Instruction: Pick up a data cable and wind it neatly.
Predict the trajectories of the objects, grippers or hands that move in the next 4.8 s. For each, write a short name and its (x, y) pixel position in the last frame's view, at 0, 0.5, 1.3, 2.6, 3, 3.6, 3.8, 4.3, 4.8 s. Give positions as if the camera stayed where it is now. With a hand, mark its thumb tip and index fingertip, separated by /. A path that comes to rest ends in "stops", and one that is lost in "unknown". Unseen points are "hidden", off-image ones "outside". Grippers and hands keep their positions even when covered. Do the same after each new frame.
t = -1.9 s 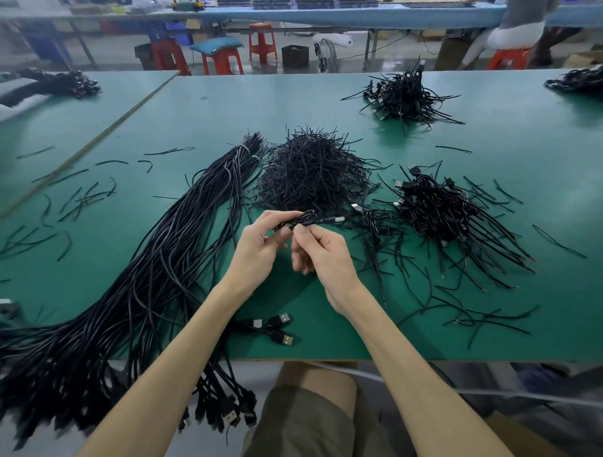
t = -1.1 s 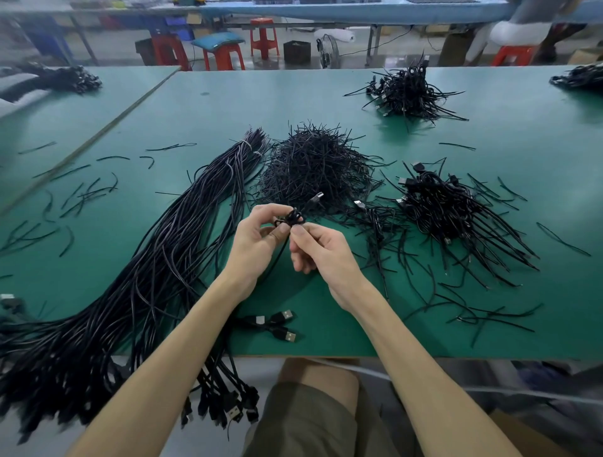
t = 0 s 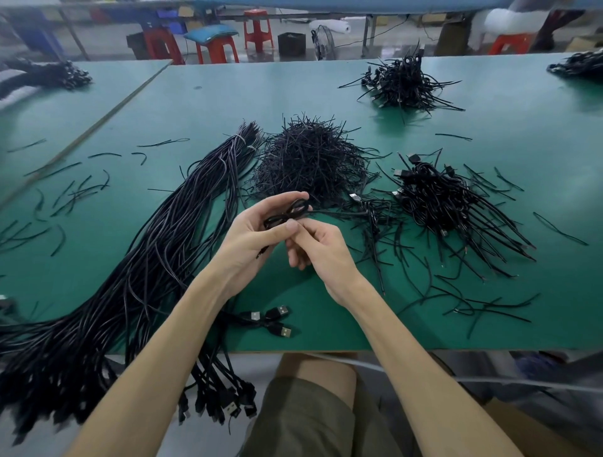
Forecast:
coiled black USB cable: (285, 214) (279, 220) (294, 209) (282, 223) (288, 215) (284, 224) (286, 221) (291, 219) (312, 224)
left hand: (297, 225)/(300, 198) (282, 226)/(289, 215) (290, 221)/(289, 204) (286, 216)/(288, 205) (292, 227)/(300, 202) (282, 241)/(288, 237) (286, 234)/(294, 225) (293, 229)/(295, 221) (288, 232)/(304, 209)
right hand: (291, 221)/(288, 245) (296, 219)/(292, 242) (299, 217)/(295, 239) (296, 219)/(292, 244) (296, 219)/(292, 243) (296, 217)/(292, 242) (300, 215)/(294, 239) (311, 206)/(297, 225) (313, 210)/(307, 218)

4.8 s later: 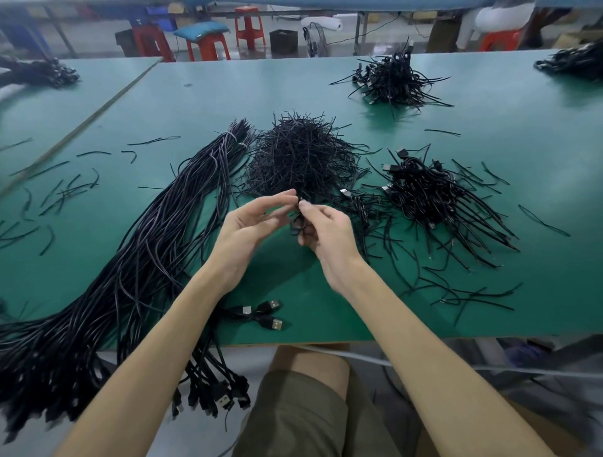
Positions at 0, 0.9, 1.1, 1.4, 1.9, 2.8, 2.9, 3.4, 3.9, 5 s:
coiled black USB cable: (299, 217) (414, 171) (417, 167) (421, 175) stops
black USB cable: hidden hidden hidden hidden (248, 313) (290, 246) (288, 244) (291, 221) (285, 214) (236, 246)
left hand: (277, 226)/(293, 204) (278, 226)/(290, 224) (279, 227)/(291, 226) (284, 255)/(280, 253) (274, 313)/(261, 302) (294, 247)/(285, 245) (288, 251)/(281, 253) (243, 232)/(248, 235) (223, 220)/(227, 213) (220, 243)/(234, 211)
right hand: (302, 205)/(296, 213) (405, 175)/(411, 170) (396, 182)/(400, 153) (344, 212)/(338, 189) (296, 247)/(291, 239) (306, 229)/(303, 253) (325, 215)/(317, 240) (368, 188)/(350, 218) (384, 183)/(363, 216) (244, 245)/(249, 265)

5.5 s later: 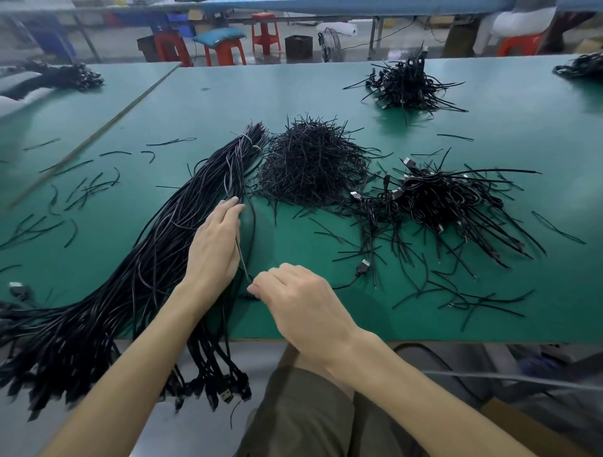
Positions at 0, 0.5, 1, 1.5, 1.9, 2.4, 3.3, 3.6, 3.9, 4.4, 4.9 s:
black USB cable: (248, 275) (276, 278) (318, 164) (333, 172) (331, 185) (343, 214) (352, 203) (356, 198) (330, 208) (311, 233) (342, 199)
left hand: (231, 227)/(237, 207) (241, 220)/(234, 204) (244, 214)/(226, 199) (272, 232)/(271, 238) (276, 235)/(268, 239) (271, 242)/(271, 244) (257, 236)/(263, 232) (259, 240)/(266, 237) (261, 241)/(268, 239) (272, 238)/(273, 233) (269, 237)/(269, 233)
right hand: (261, 284)/(266, 295) (306, 275)/(304, 288) (367, 170)/(347, 186) (359, 191)/(366, 181) (348, 195)/(357, 183) (383, 196)/(381, 220) (409, 202)/(412, 215) (370, 226)/(350, 219) (350, 225)/(354, 188) (314, 238)/(331, 230) (397, 199)/(389, 203)

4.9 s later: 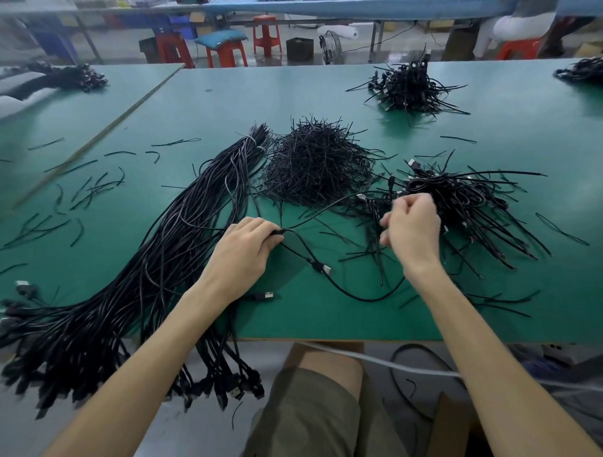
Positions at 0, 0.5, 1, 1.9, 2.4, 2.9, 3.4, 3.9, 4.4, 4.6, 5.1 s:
black USB cable: (349, 200) (346, 272) (290, 223) (273, 235) (301, 247) (302, 227) (278, 222) (294, 256) (291, 230) (289, 235) (272, 235)
left hand: (275, 236)/(275, 233) (274, 231)/(271, 232) (272, 223)/(272, 217) (263, 183)/(274, 199) (292, 250)/(291, 260) (295, 239)/(313, 222) (252, 179)/(271, 180) (285, 270)/(270, 297) (274, 235)/(285, 230) (275, 242)/(292, 233) (274, 233)/(293, 227)
right hand: (403, 199)/(395, 203) (405, 205)/(426, 195) (298, 230)/(293, 247) (279, 234)/(303, 262) (310, 219)/(321, 256) (328, 212)/(307, 238) (289, 236)/(307, 268) (328, 217)/(331, 260) (337, 215)/(341, 258) (345, 213)/(344, 260) (332, 219)/(331, 263)

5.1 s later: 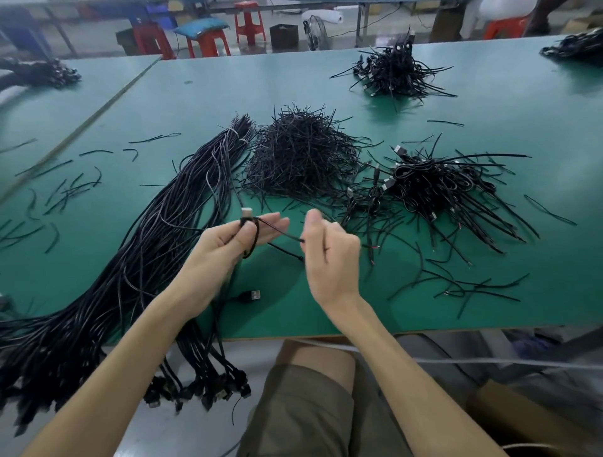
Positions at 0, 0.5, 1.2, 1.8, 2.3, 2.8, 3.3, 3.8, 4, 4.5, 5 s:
black USB cable: (253, 231) (239, 219) (259, 225) (253, 225) (237, 221) (187, 210) (262, 209) (261, 216) (265, 216) (265, 230) (253, 234)
left hand: (256, 228)/(276, 222) (214, 185)/(205, 195) (255, 226)/(272, 223) (237, 210)/(233, 208) (213, 195)/(207, 200) (168, 183)/(189, 193) (259, 198)/(274, 214) (264, 217)/(271, 231) (268, 215)/(279, 226) (264, 231)/(260, 230) (260, 237)/(251, 226)
right hand: (314, 211)/(314, 257) (286, 224)/(302, 264) (294, 220)/(305, 259) (256, 243)/(287, 267) (254, 244)/(278, 250) (267, 234)/(285, 203) (261, 243)/(273, 198) (259, 246)/(262, 209) (264, 237)/(271, 202) (265, 245)/(272, 222) (272, 250)/(269, 249)

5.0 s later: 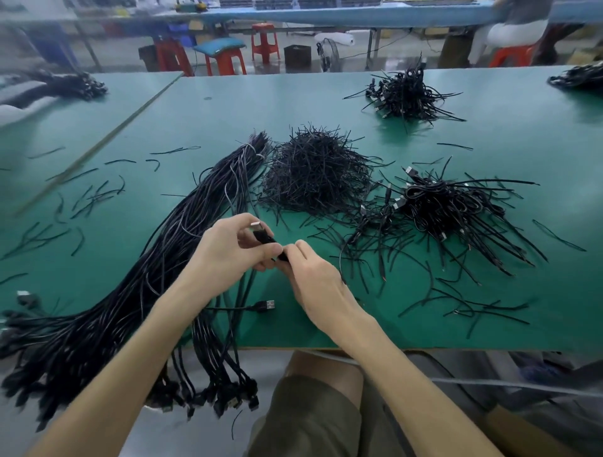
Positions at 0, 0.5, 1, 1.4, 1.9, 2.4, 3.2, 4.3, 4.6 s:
black USB cable: (271, 247) (265, 248) (263, 255) (278, 242) (262, 207) (266, 217) (271, 217) (295, 214) (294, 214)
black twist tie: hidden hidden hidden hidden hidden hidden (327, 170) (292, 212) (291, 212)
left hand: (278, 250)/(270, 239) (275, 245)/(271, 244) (269, 242)/(260, 258) (305, 221)/(307, 251) (265, 187)/(266, 207) (264, 199)/(269, 218) (269, 200)/(272, 219) (288, 206)/(293, 239) (285, 200)/(289, 240)
right hand: (288, 264)/(285, 262) (288, 269)/(284, 274) (306, 263)/(296, 265) (317, 222)/(308, 230) (325, 204)/(318, 166) (313, 170)/(329, 173) (327, 170)/(324, 171) (291, 208)/(301, 218) (290, 208)/(303, 219)

